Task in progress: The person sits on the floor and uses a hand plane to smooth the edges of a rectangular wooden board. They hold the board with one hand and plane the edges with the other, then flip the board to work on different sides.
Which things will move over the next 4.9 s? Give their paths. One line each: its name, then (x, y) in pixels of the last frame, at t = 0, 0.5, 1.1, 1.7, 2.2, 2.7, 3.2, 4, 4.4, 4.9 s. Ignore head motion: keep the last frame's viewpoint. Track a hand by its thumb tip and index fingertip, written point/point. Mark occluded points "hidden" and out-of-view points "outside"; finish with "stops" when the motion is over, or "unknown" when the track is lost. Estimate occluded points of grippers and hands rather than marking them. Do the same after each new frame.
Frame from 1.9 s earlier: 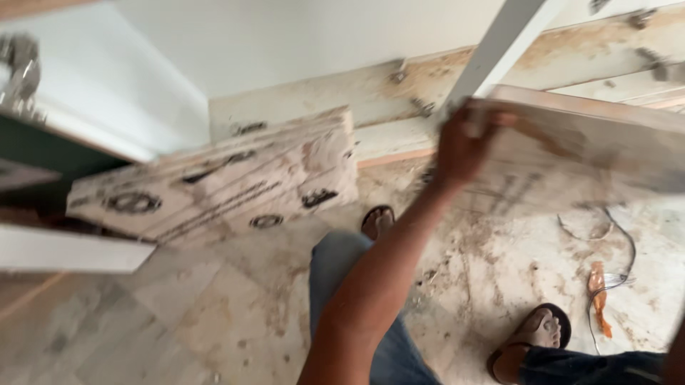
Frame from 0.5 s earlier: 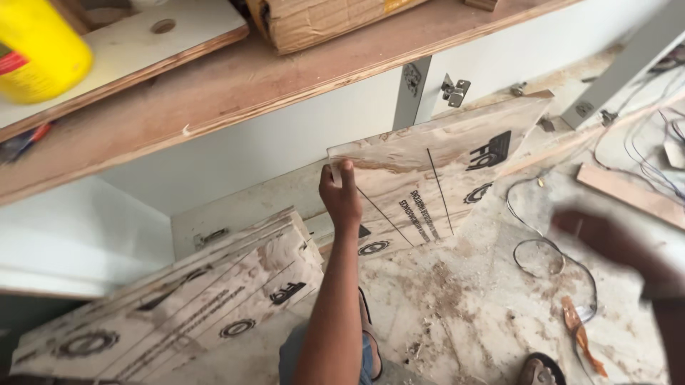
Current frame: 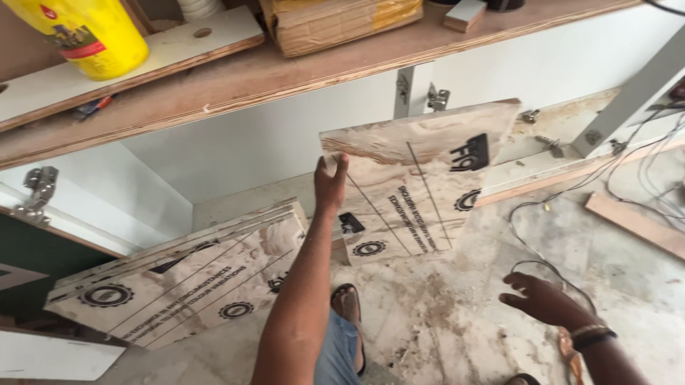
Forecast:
marble-patterned cabinet door panel: (412, 184) (396, 192) (393, 186) stops
marble-patterned board with white back: (182, 289) (182, 289) (182, 289) (182, 289) (292, 253) (192, 309) (185, 316) (296, 303) (304, 305) (430, 308)
left hand: (343, 160)/(333, 156) (332, 168)/(303, 164) (254, 208)/(243, 206) (266, 245)/(242, 229) (282, 251)/(255, 227) (281, 272)/(254, 248) (277, 273)/(250, 247) (276, 312)/(264, 301) (281, 320)/(263, 325) (401, 329)/(397, 316)
right hand: (501, 299)/(505, 283) (496, 287)/(502, 273) (496, 295)/(502, 283) (496, 297)/(504, 284) (494, 298)/(503, 287) (491, 287)/(490, 274) (489, 285)/(495, 271) (365, 285)/(365, 255) (382, 282)/(380, 269) (509, 310)/(512, 290)

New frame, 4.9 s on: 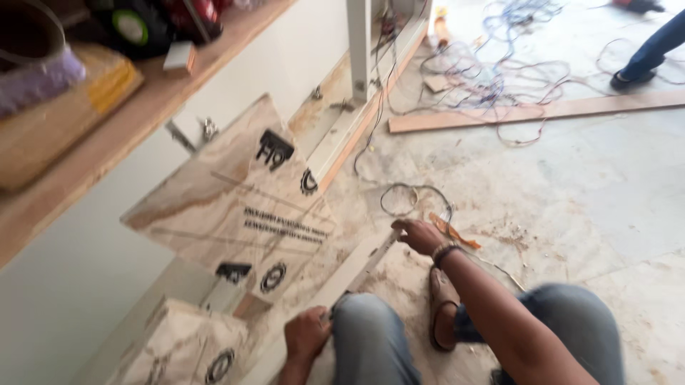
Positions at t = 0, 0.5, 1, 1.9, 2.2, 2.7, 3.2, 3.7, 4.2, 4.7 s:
marble-patterned board with white back: (337, 283) (351, 291) (383, 281) (482, 265) (456, 245) (411, 236) (441, 189) (497, 208) (434, 233) (415, 231)
small black and red hand plane: hidden (496, 380) (496, 380) (496, 380) (496, 380) (496, 380) hidden hidden hidden outside
left hand: (334, 319)/(325, 311) (352, 310)/(343, 299) (343, 292)/(344, 284) (431, 215)/(432, 215) (415, 199)/(418, 179) (457, 253)/(421, 234) (448, 225)/(411, 209) (459, 235)/(432, 215) (438, 260)/(413, 237) (455, 247)/(418, 228)
right hand: (398, 240)/(390, 224) (397, 265)/(398, 254) (475, 263)/(477, 253) (556, 315)/(562, 308) (508, 305)/(521, 303) (504, 282)/(503, 279) (554, 345)/(560, 346) (515, 367)/(523, 365) outside outside

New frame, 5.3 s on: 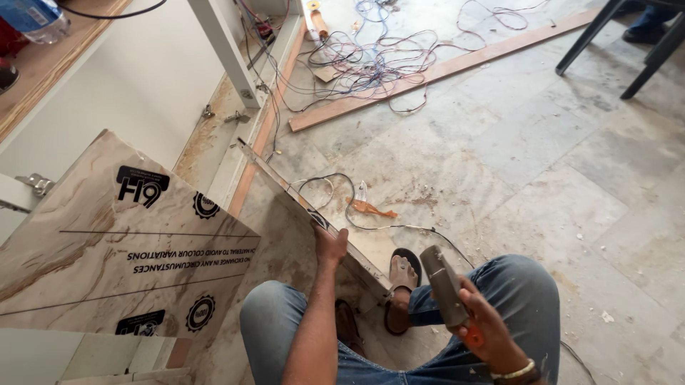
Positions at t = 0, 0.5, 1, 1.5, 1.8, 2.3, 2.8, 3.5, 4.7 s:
marble-patterned board with white back: (310, 225) (301, 231) (297, 217) (335, 212) (314, 232) (299, 218) (329, 207) (335, 231) (348, 234)
small black and red hand plane: (447, 291) (410, 287) (370, 281) (373, 272) (359, 263) (362, 247) (388, 245) (330, 215) (379, 271)
left hand: (345, 229)/(315, 220) (330, 229)/(312, 229) (335, 234)/(317, 234) (383, 279)/(386, 282) (380, 281)/(379, 279) (394, 282)/(381, 273) (397, 278)/(378, 265) (399, 276)/(371, 262) (404, 277)/(367, 263)
right hand: (465, 292)/(444, 282) (416, 294)/(409, 281) (383, 301)/(380, 283) (388, 297)/(386, 279) (380, 296)/(370, 281) (368, 277)/(364, 262) (409, 279)/(399, 264) (341, 232)/(345, 227) (401, 301)/(401, 288)

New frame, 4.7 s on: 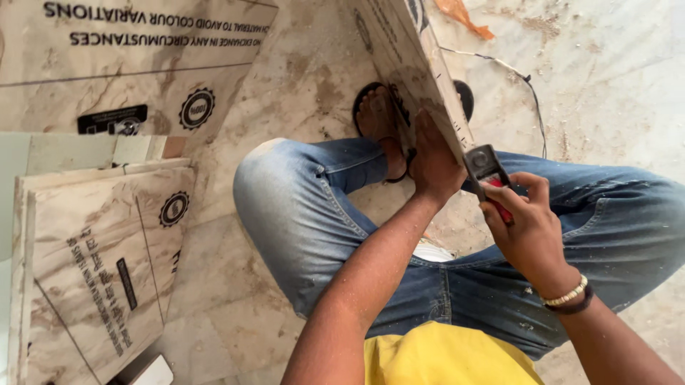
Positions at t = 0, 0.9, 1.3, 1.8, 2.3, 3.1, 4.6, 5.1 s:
marble-patterned board with white back: (412, 59) (407, 59) (406, 60) (408, 63) (409, 62) (401, 59) stops
small black and red hand plane: (491, 182) (463, 106) (453, 85) (421, 8) (490, 191) (468, 153) (455, 118) (464, 134)
left hand: (471, 147)/(427, 112) (466, 144)/(432, 111) (471, 142)/(433, 109) (468, 146)/(427, 116) (469, 152)/(432, 118) (463, 149)/(428, 115) (463, 134)/(429, 102) (468, 136)/(422, 103)
right hand: (477, 199)/(481, 180) (456, 135)/(461, 117) (447, 116)/(450, 101) (415, 20)/(430, 22) (477, 211)/(480, 189) (457, 178)/(461, 158) (450, 145)/(453, 127) (459, 163)/(462, 144)

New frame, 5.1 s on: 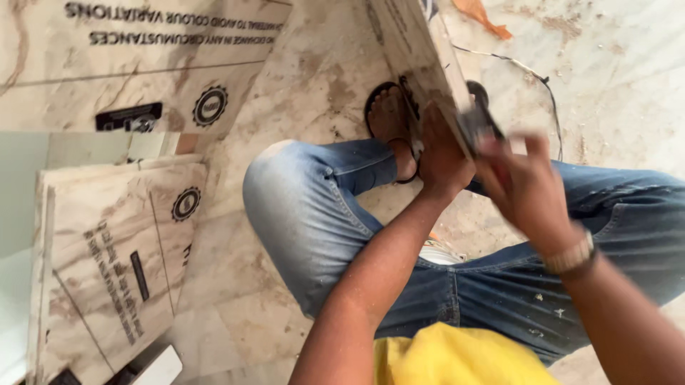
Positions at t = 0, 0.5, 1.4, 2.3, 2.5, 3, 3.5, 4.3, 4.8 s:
small black and red hand plane: (485, 139) outside (454, 108) (490, 170) (464, 102) (491, 136) outside outside (457, 64)
left hand: (485, 140)/(439, 102) (476, 137)/(436, 105) (469, 136)/(438, 103) (479, 138)/(436, 103) (471, 130)/(430, 100) (476, 127)/(436, 93) (471, 126)/(444, 96) (471, 140)/(454, 107) (467, 141)/(437, 106)
right hand: (478, 170)/(482, 150) (419, 2)/outside (449, 137)/(453, 119) (476, 190)/(479, 170) (460, 127)/(464, 116) (478, 158)/(483, 140) (417, 14)/(433, 17) (434, 1)/(441, 15) (449, 95)/(457, 82)

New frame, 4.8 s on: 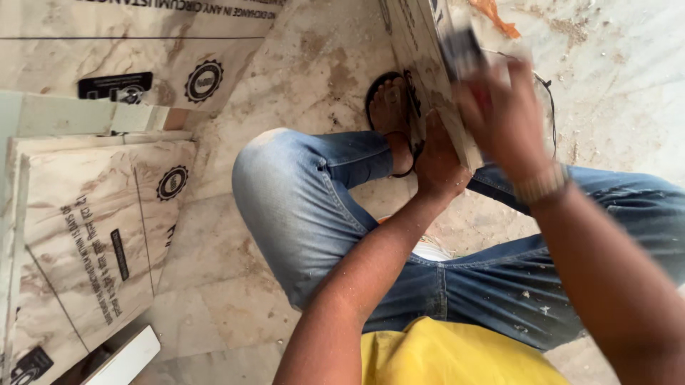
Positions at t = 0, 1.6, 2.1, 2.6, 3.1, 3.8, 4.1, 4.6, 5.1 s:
marble-patterned board with white back: (426, 59) (424, 46) (429, 46) (432, 47) (426, 52) (423, 59) (438, 53) (411, 46) (443, 39)
small black and red hand plane: (469, 66) hidden (483, 158) (477, 131) outside outside (502, 183) (478, 59) (533, 125)
left hand: (470, 146)/(442, 108) (470, 143)/(453, 107) (470, 139)/(447, 106) (473, 148)/(441, 112) (470, 143)/(460, 104) (471, 145)/(460, 109) (484, 146)/(444, 109) (475, 148)/(458, 116) (488, 149)/(459, 110)

